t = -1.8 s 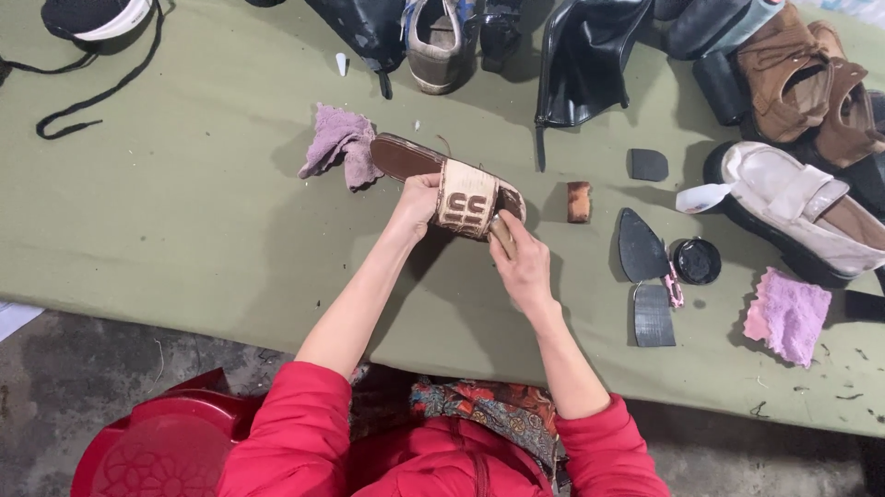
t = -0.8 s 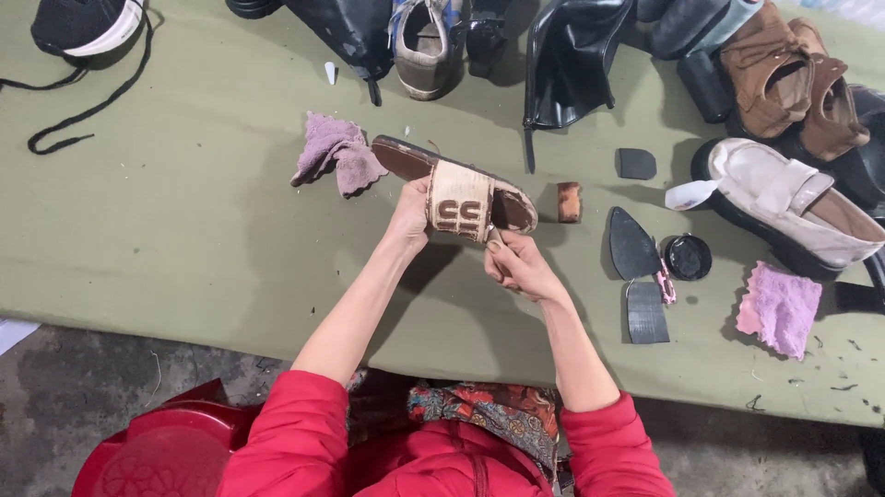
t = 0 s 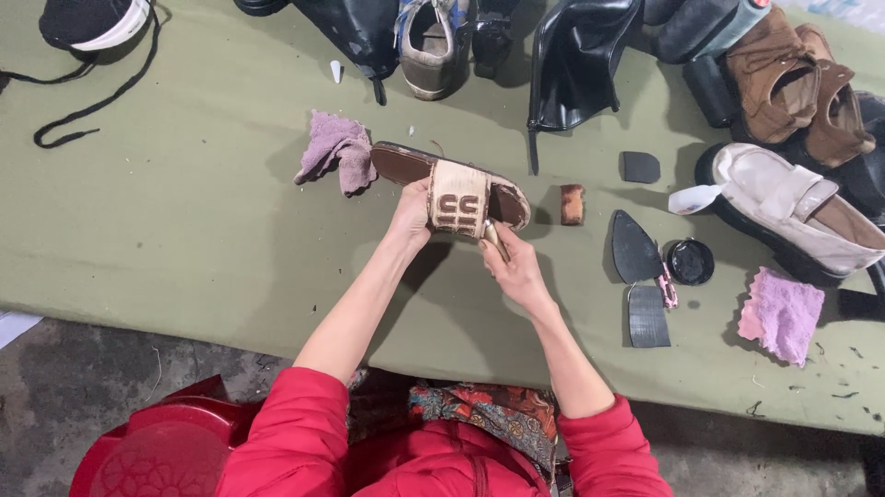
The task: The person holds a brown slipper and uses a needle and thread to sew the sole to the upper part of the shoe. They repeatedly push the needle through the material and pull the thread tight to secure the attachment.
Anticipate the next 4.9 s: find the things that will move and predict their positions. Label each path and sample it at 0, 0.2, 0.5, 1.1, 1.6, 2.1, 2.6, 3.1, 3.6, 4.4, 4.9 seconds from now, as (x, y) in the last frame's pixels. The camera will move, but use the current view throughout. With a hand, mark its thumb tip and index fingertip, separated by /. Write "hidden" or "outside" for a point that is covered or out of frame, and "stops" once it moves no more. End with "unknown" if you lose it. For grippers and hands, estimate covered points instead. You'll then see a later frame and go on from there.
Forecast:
wooden-handled sewing awl: (494, 239) (492, 238) (492, 241) (489, 237) (489, 242) (490, 238) (488, 237) (495, 233) (490, 214) (478, 211) (498, 203)
left hand: (457, 182)/(457, 182) (455, 182)/(456, 182) (458, 183)/(459, 182) (455, 181)/(457, 181) (454, 178)/(456, 180) (454, 181)/(456, 180) (455, 178)/(455, 176) (457, 170)/(459, 178) (437, 154)/(439, 159) stops
right hand: (482, 244)/(478, 235) (486, 241)/(474, 242) (492, 241)/(494, 254) (479, 242)/(485, 220) (489, 240)/(489, 254) (482, 240)/(480, 250) (480, 245)/(473, 234) (488, 240)/(498, 212) (488, 224)/(492, 201) (475, 224)/(476, 196) (503, 210)/(497, 198)

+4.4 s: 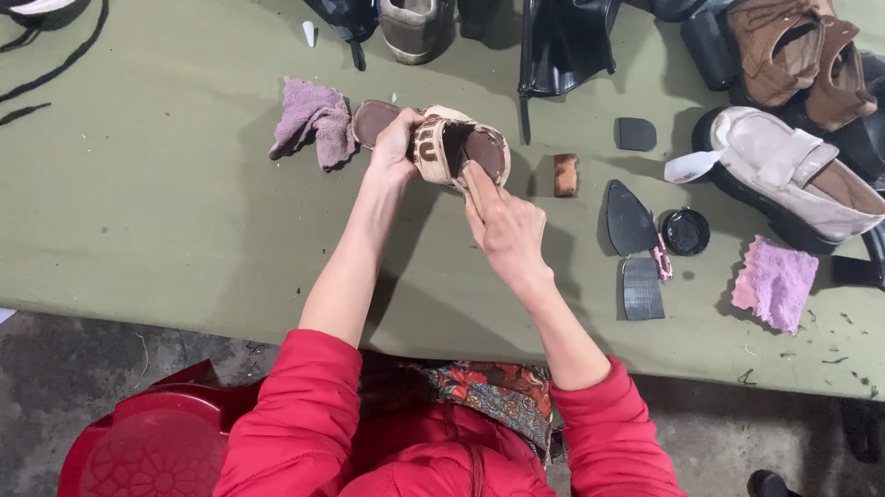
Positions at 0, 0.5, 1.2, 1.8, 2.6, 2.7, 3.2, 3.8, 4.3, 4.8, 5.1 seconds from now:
brown slipper with beige strap: (434, 144) (438, 147) (440, 150) (441, 150) (443, 152) stops
wooden-handled sewing awl: (473, 185) (494, 177) (501, 181) (503, 181) (505, 186) (505, 186) (499, 188) (500, 189) (504, 195) stops
left hand: (425, 120)/(426, 121) (425, 122)/(429, 123) (439, 116)/(439, 128) (448, 131)/(444, 125) (455, 132)/(444, 133) (455, 133)/(443, 134) (456, 130)/(445, 133) (458, 134)/(447, 135) (449, 131)/(450, 130) stops
right hand: (470, 199)/(471, 169) (499, 183)/(493, 171) (514, 182)/(504, 171) (516, 182)/(507, 171) (519, 181)/(505, 172) (518, 181)/(505, 171) (509, 184)/(503, 174) (508, 186)/(502, 175) (513, 186)/(506, 177) (499, 204)/(499, 184) (520, 196)/(514, 214)

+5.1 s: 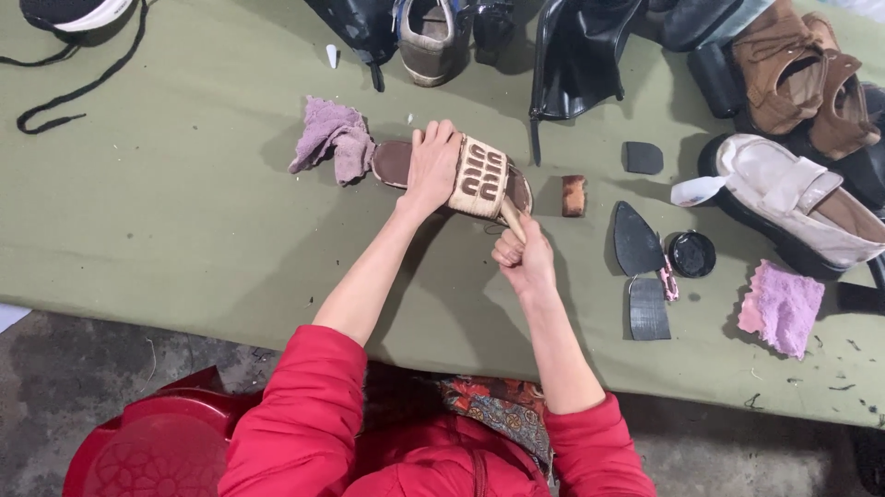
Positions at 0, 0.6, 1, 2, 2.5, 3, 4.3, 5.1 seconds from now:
brown slipper with beige strap: (455, 174) (456, 177) (456, 178) (452, 185) (460, 201) (439, 183) (449, 187) (431, 168)
wooden-handled sewing awl: (512, 218) (516, 221) (518, 224) (521, 218) (520, 241) (526, 234) (512, 217) (512, 217)
dark sewing thread: (494, 232) (494, 232) (494, 232) hidden hidden hidden hidden (487, 211)
left hand: (456, 155)/(459, 148) (459, 152)/(460, 153) (456, 155)/(460, 155) (446, 181)/(450, 167) (448, 191)/(458, 183) (431, 197)/(430, 176) (451, 190)/(450, 178) (406, 146)/(412, 147)
right hand: (525, 213)/(519, 231) (525, 215)/(514, 214) (528, 221)/(523, 229) (526, 231)/(522, 209) (500, 246)/(505, 250) (512, 242)/(526, 242) (542, 220)/(568, 188) (497, 217)/(504, 207)

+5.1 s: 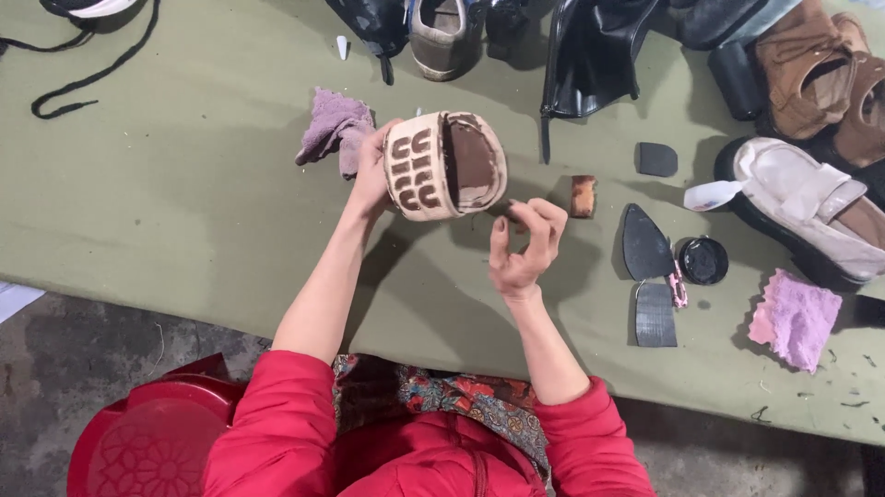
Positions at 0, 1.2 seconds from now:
brown slipper with beige strap: (440, 164) (411, 157)
dark sewing thread: (495, 210) (455, 201)
left hand: (415, 142)/(422, 142) (397, 157)/(404, 147)
right hand: (504, 217)/(513, 207) (463, 222)/(463, 217)

